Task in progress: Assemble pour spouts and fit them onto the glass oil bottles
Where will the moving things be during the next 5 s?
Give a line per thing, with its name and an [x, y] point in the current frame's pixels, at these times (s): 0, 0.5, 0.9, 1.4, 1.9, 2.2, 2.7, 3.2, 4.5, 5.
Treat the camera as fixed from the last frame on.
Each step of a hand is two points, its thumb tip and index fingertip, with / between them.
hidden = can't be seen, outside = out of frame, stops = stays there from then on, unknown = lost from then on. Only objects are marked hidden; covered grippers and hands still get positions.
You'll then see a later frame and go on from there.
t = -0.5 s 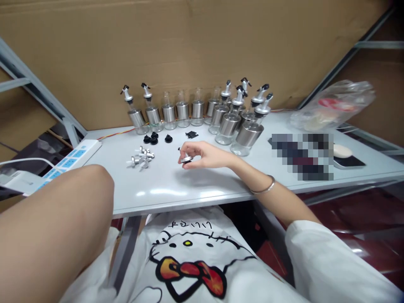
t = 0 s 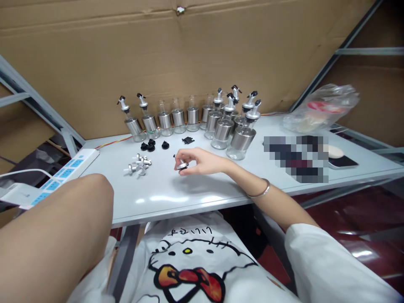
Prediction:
silver pour spout with black stopper: [182, 166] [180, 162] [179, 156] [177, 163] [191, 170] [184, 171] [180, 164] stops
black spout lever: hidden hidden hidden hidden hidden [192, 153] [188, 162] [182, 147] [179, 149] [178, 151]
right hand: [182, 175]/[180, 167] [179, 171]/[177, 165] [175, 168]/[179, 151] [179, 161]/[180, 155] [199, 148]/[192, 143] [198, 151]/[191, 150] [193, 162]/[188, 165] [186, 149]/[187, 149] [183, 151]/[182, 153] [182, 154]/[182, 157]

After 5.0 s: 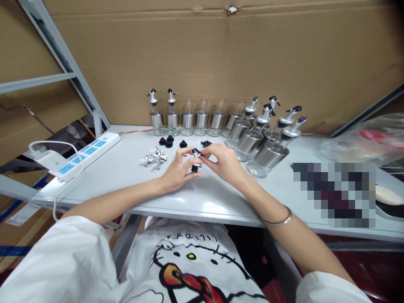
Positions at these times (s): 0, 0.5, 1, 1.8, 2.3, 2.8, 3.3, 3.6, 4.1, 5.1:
silver pour spout with black stopper: [195, 163] [193, 163] [192, 164] [192, 162] [191, 161] [190, 161] [192, 163] [191, 166] [200, 164] [202, 168]
black spout lever: [198, 152] [194, 151] [194, 153] [194, 151] [194, 150] [193, 151] [195, 152] [192, 156] [194, 156] [191, 163]
left hand: [201, 175]/[200, 163] [198, 173]/[197, 160] [198, 176]/[197, 163] [197, 171]/[198, 161] [197, 169]/[197, 160] [197, 171]/[197, 161] [197, 171]/[198, 162] [198, 176]/[199, 166] [195, 173]/[194, 159] [197, 169]/[187, 167]
right hand: [201, 156]/[201, 159] [198, 167]/[194, 156] [196, 168]/[195, 160] [196, 166]/[197, 164] [196, 165]/[198, 165] [197, 165]/[199, 164] [198, 167]/[200, 172] [188, 177]/[201, 173] [199, 172]/[198, 164] [205, 174]/[200, 169]

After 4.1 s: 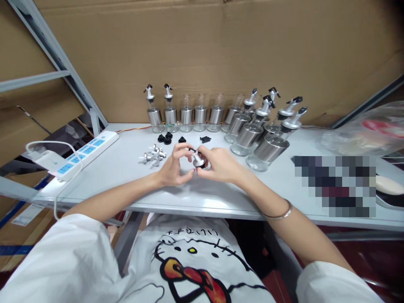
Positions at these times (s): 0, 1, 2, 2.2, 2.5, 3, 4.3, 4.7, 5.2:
silver pour spout with black stopper: [199, 160] [201, 163] [201, 164] [202, 165] [202, 163] [201, 162] [202, 155] [210, 143] [238, 139]
black spout lever: [193, 151] [189, 159] [191, 160] [191, 160] [191, 161] [190, 162] [192, 150] [202, 133] [210, 132]
glass oil bottle with steel sleeve: [186, 115] [186, 115] [186, 115] [186, 115] [186, 115] [186, 115] [185, 115] [187, 102] [206, 176]
left hand: [194, 169]/[192, 154] [196, 165]/[186, 163] [193, 164]/[185, 167] [193, 164]/[187, 168] [191, 161]/[187, 171] [194, 163]/[191, 166] [189, 102]/[187, 87] [189, 79]/[182, 62] [213, 156]/[211, 144]
right hand: [198, 168]/[197, 160] [204, 170]/[199, 164] [192, 169]/[201, 169] [192, 168]/[200, 167] [191, 171]/[200, 161] [190, 163]/[199, 165] [201, 160]/[199, 164] [208, 150]/[202, 149] [232, 146]/[228, 137]

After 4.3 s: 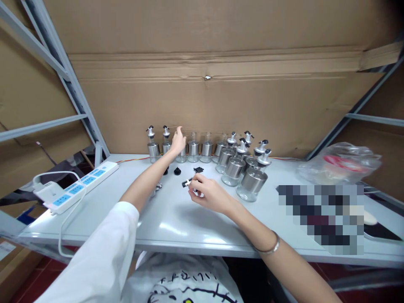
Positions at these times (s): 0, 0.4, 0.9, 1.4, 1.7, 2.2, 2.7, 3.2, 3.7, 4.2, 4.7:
silver pour spout with black stopper: [194, 188] [200, 177] [221, 176] [210, 178] [202, 182] [201, 177] [199, 175] stops
black spout lever: [186, 183] [194, 169] [199, 169] [206, 170] [211, 171] [207, 164] [204, 161] [201, 159] stops
glass oil bottle with steel sleeve: [181, 150] [182, 142] [193, 209] [192, 216] [190, 217] [191, 213] [193, 211] [192, 208] stops
left hand: [184, 139]/[183, 128] [184, 125]/[178, 114] [201, 191]/[199, 180] [204, 210]/[201, 192] [204, 207]/[197, 181] [185, 199]/[212, 202] [184, 236]/[205, 225] [187, 231]/[205, 220] [189, 229]/[206, 219] [188, 230]/[207, 221] [193, 230]/[205, 224]
right hand: [194, 192]/[192, 196] [199, 184]/[194, 183] [217, 182]/[212, 175] [205, 210]/[214, 176] [202, 205]/[202, 178] [199, 193]/[194, 176] [197, 190]/[192, 171] [197, 184]/[190, 170] [198, 180]/[191, 173] [198, 180]/[192, 175] [185, 210]/[192, 169]

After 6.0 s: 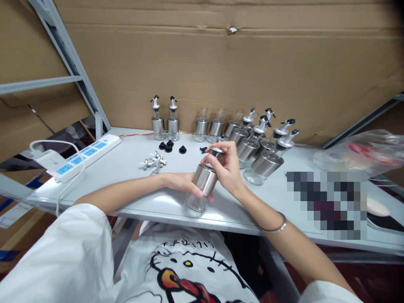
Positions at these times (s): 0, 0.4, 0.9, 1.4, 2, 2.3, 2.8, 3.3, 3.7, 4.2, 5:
silver pour spout with black stopper: [217, 149] [212, 145] [212, 145] [221, 136] [235, 131] [202, 93] [192, 107] stops
black spout lever: [216, 134] [215, 133] [215, 133] [225, 124] [242, 120] [206, 82] [193, 101] stops
glass oil bottle with steel sleeve: [204, 180] [203, 180] [202, 180] [213, 174] [212, 157] [195, 121] [188, 128] stops
left hand: [203, 198]/[212, 196] [200, 195]/[212, 192] [200, 195]/[212, 192] [214, 173]/[219, 168] [226, 167]/[220, 148] [202, 124]/[196, 111] [192, 127]/[191, 117] [191, 128]/[188, 115] [178, 129]/[184, 126] [148, 150]/[160, 150] [159, 148]/[158, 148]
right hand: [208, 156]/[214, 149] [207, 155]/[218, 150] [208, 153]/[221, 151] [219, 144]/[226, 142] [238, 140]/[243, 137] [236, 138]/[238, 132] [219, 147]/[218, 139] [216, 148]/[214, 141] [184, 194]/[178, 174] [183, 222]/[175, 183] [183, 221]/[175, 182]

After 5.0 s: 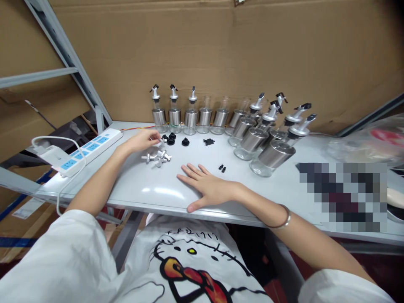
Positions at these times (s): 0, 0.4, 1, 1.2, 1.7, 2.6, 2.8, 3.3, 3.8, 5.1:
bare silver pour spout: [160, 145] [196, 181] [196, 182] [199, 179] [200, 174] [200, 173] [200, 173] [200, 172] [199, 171] [199, 176]
left hand: [160, 141]/[159, 141] [192, 184]/[188, 182] [192, 185]/[199, 181] [201, 192]/[205, 180] [202, 189]/[206, 177] [202, 189]/[205, 178] [202, 189]/[205, 178] [201, 189]/[204, 178] [200, 186]/[204, 177] [201, 191]/[203, 181]
right hand: [186, 214]/[177, 175] [190, 209]/[177, 178] [198, 173]/[200, 180] [199, 170]/[200, 176] [227, 160]/[222, 164] [223, 156]/[217, 158] [214, 165]/[208, 164] [208, 163]/[203, 166] [206, 165]/[206, 164] [201, 165]/[208, 170]

